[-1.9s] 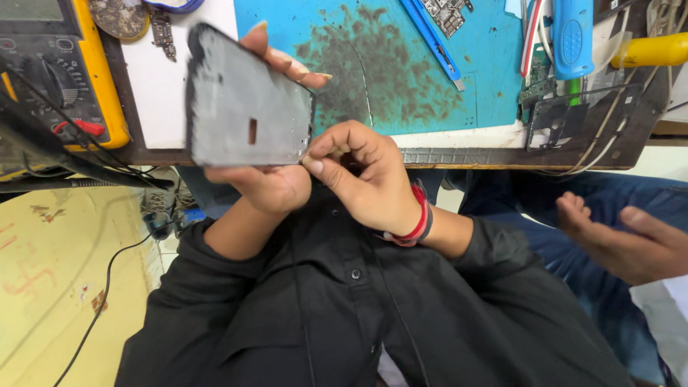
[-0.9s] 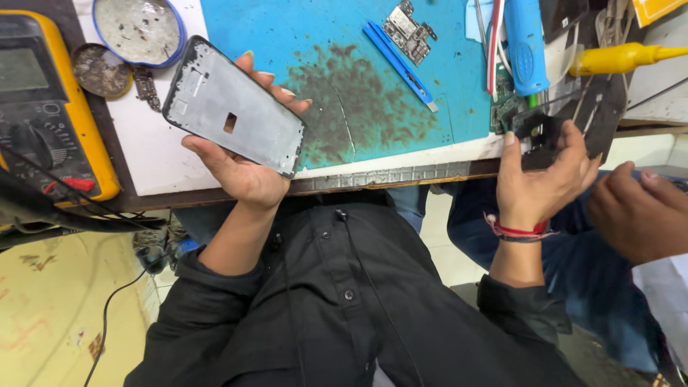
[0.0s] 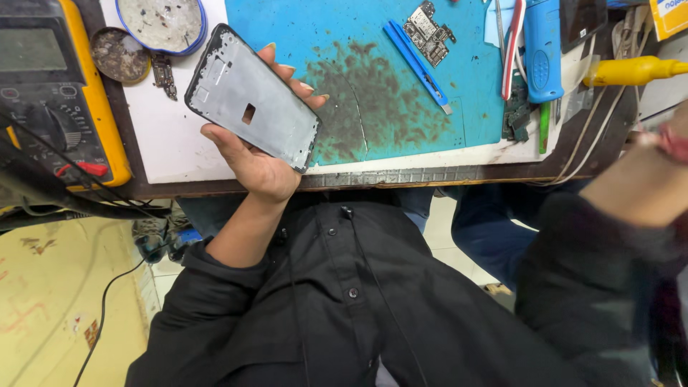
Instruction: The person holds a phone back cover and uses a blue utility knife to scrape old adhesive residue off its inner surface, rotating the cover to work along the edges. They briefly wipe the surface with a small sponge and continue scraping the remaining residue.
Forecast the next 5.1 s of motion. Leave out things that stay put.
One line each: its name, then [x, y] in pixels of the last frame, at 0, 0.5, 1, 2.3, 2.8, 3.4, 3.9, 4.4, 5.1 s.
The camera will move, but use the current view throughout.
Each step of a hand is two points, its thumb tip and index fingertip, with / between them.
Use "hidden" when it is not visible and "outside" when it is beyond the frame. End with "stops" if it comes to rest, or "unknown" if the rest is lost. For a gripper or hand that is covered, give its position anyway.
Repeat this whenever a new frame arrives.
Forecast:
grey phone back cover with black rim: [253, 100] [254, 98] [254, 97] [340, 111] [334, 92] [326, 92] [332, 97] [338, 103] [340, 106]
blue utility knife: [417, 66] [417, 66] [417, 66] [446, 65] [385, 128] [439, 57] [430, 64] [425, 70] [431, 75]
left hand: [199, 132]/[268, 58] [199, 131]/[271, 57] [203, 131]/[275, 55] [361, 156]/[302, 92] [357, 139]/[306, 79] [351, 139]/[294, 81] [354, 143]/[299, 84] [356, 148]/[305, 90] [358, 149]/[308, 96]
right hand: [680, 74]/[683, 67] [658, 3]/outside outside [397, 105]/[412, 80] [332, 116]/[336, 97] [384, 34]/[397, 22] [380, 41]/[389, 27] [380, 51]/[388, 37] [389, 55]/[396, 42]

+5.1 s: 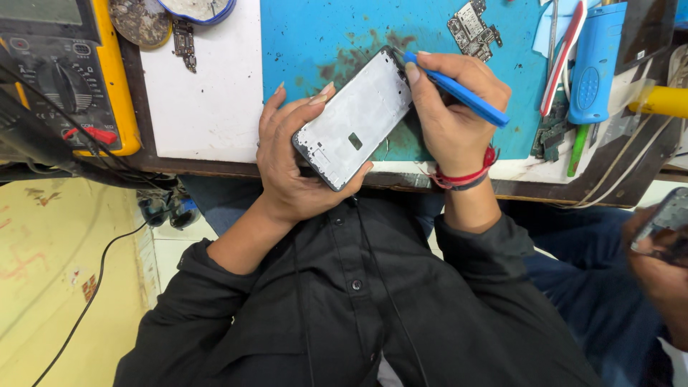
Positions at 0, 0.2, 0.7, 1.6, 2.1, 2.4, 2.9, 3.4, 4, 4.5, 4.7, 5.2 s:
grey phone back cover with black rim: [354, 118] [354, 121] [354, 115] [349, 107] [347, 108] [346, 108] [347, 111] [346, 110] [344, 110] [348, 117] [357, 127] [373, 142]
blue utility knife: [455, 89] [464, 98] [465, 97] [469, 94] [469, 100] [465, 101] [471, 104] [472, 105] [472, 103] [477, 114] [486, 109] [487, 115]
left hand: [367, 164]/[320, 106] [368, 166]/[321, 110] [364, 160]/[320, 105] [363, 152]/[316, 97] [359, 154]/[311, 98] [359, 154]/[312, 99] [362, 157]/[316, 106] [362, 155]/[314, 103] [359, 156]/[313, 105] [363, 159]/[319, 121] [364, 168]/[329, 141] [368, 177]/[354, 174]
right hand: [413, 68]/[423, 56] [421, 77]/[433, 68] [424, 77]/[437, 66] [427, 74]/[436, 68] [426, 75]/[434, 71] [424, 80]/[432, 72] [431, 81]/[438, 80] [431, 84]/[439, 80] [429, 82]/[437, 78] [434, 94]/[441, 97] [437, 95]/[446, 94] [441, 102]/[446, 103]

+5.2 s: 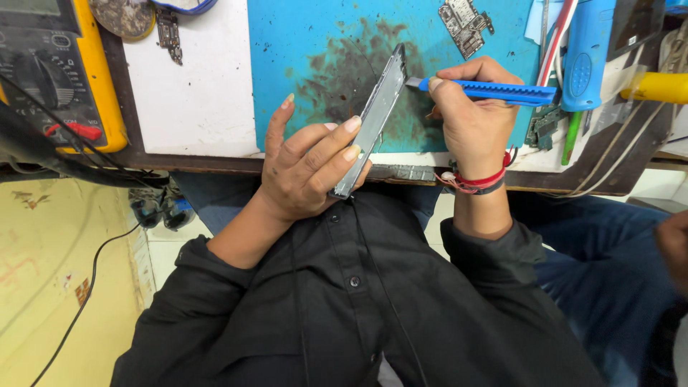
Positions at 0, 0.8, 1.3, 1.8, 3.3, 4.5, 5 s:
grey phone back cover with black rim: [370, 118] [370, 116] [369, 121] [357, 115] [363, 92] [359, 96] [371, 124]
blue utility knife: [484, 90] [460, 130] [445, 160] [467, 123] [462, 112] [456, 98] [504, 119]
left hand: [365, 157]/[352, 150] [364, 153]/[353, 151] [365, 159]/[350, 155] [365, 157]/[331, 134] [359, 134]/[342, 121] [356, 141]/[337, 124] [375, 162]/[351, 135]
right hand: [437, 79]/[442, 80] [420, 110]/[426, 109] [406, 140]/[411, 138] [429, 103]/[439, 90] [416, 98]/[420, 93] [419, 72]/[428, 63] [460, 95]/[455, 101]

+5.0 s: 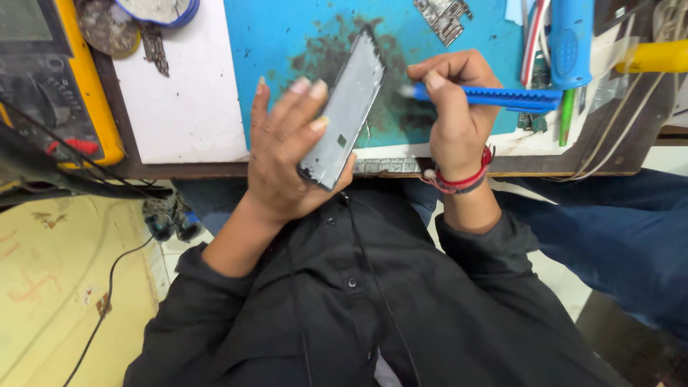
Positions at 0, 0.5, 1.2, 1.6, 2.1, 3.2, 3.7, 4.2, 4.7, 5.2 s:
grey phone back cover with black rim: [344, 110] [362, 77] [267, 72] [254, 76] [242, 76] [250, 85] [249, 96] [263, 100] [253, 105] [308, 124]
blue utility knife: [484, 97] [443, 55] stops
red and white toothbrush: [532, 38] [538, 5] [405, 129] [378, 133] [388, 114] [376, 140] [358, 186] [396, 136] [433, 108] [379, 103]
left hand: [355, 149]/[320, 121] [384, 120]/[360, 17] [134, 38]/[267, 16] [122, 46]/[235, 15] [107, 49]/[227, 17] [116, 66]/[236, 37] [106, 84]/[239, 47] [120, 87]/[251, 57] [111, 96]/[257, 66] [201, 119]/[329, 74]
right hand: [435, 76]/[432, 82] [512, 43]/[543, 15] [411, 148]/[411, 125] [382, 157]/[364, 136] [388, 173]/[363, 158] [387, 171]/[368, 153] [374, 209]/[355, 199] [410, 167]/[391, 150] [439, 139]/[436, 114] [399, 146]/[385, 122]

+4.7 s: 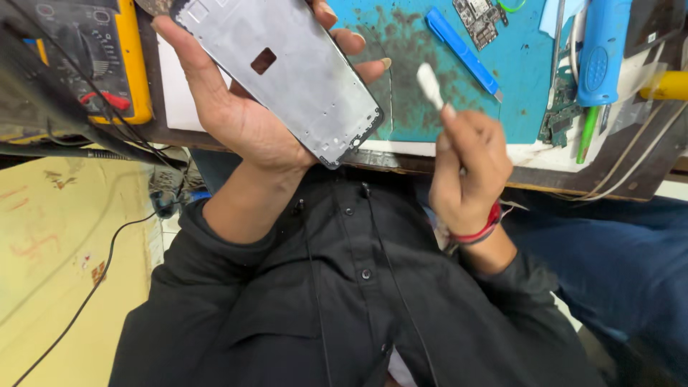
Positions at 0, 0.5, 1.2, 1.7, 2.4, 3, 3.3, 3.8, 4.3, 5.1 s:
grey phone back cover with black rim: [282, 69] [328, 95] [328, 112] [335, 101] [321, 74] [280, 67] [271, 71] [291, 61] [301, 51] [295, 58]
red and white toothbrush: [444, 110] [394, 99] [376, 62] [350, 101] [347, 139] [358, 167] [391, 133] [361, 170] [391, 135] [564, 66]
left hand: [157, 42]/[290, 33] [232, 76]/[353, 51] [249, 109]/[356, 50] [258, 100]/[370, 48] [211, 43]/[331, 31] [152, 46]/[264, 18] [149, 56]/[262, 20] [180, 37]/[289, 14] [198, 35]/[302, 8] [178, 38]/[297, 13]
right hand: [447, 130]/[447, 103] [409, 131]/[399, 103] [376, 96]/[367, 60] [377, 150]/[371, 128] [385, 174]/[357, 148] [393, 188]/[363, 170] [407, 166]/[389, 144] [397, 176]/[371, 154] [420, 174]/[392, 149] [384, 136]/[387, 120]

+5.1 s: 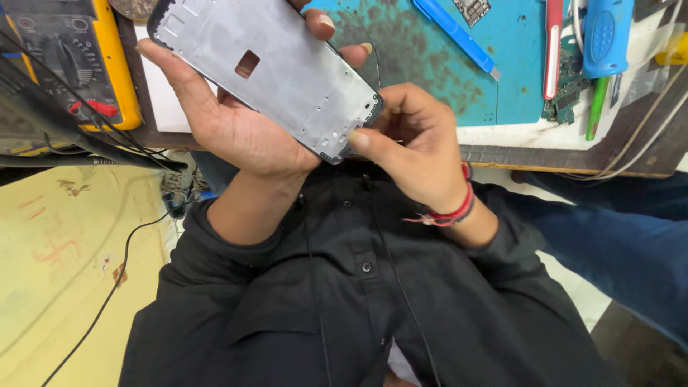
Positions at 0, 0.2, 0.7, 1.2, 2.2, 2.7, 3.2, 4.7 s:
grey phone back cover with black rim: [267, 69] [274, 84] [254, 86] [302, 81] [273, 114] [273, 103] [272, 96] [311, 97]
small light blue cloth: [548, 2] [548, 2] [548, 2] [548, 2] [548, 2] [580, 14] [616, 27] hidden
left hand: [148, 61]/[262, 25] [154, 70]/[273, 34] [145, 116]/[250, 48] [192, 124]/[291, 35] [215, 195]/[278, 75] [204, 173]/[276, 69] [190, 154]/[281, 62] [215, 94]/[337, 65]
right hand: [365, 138]/[369, 120] [388, 120]/[375, 141] [333, 161]/[341, 120] [338, 170]/[329, 143] [345, 164]/[338, 162] unknown

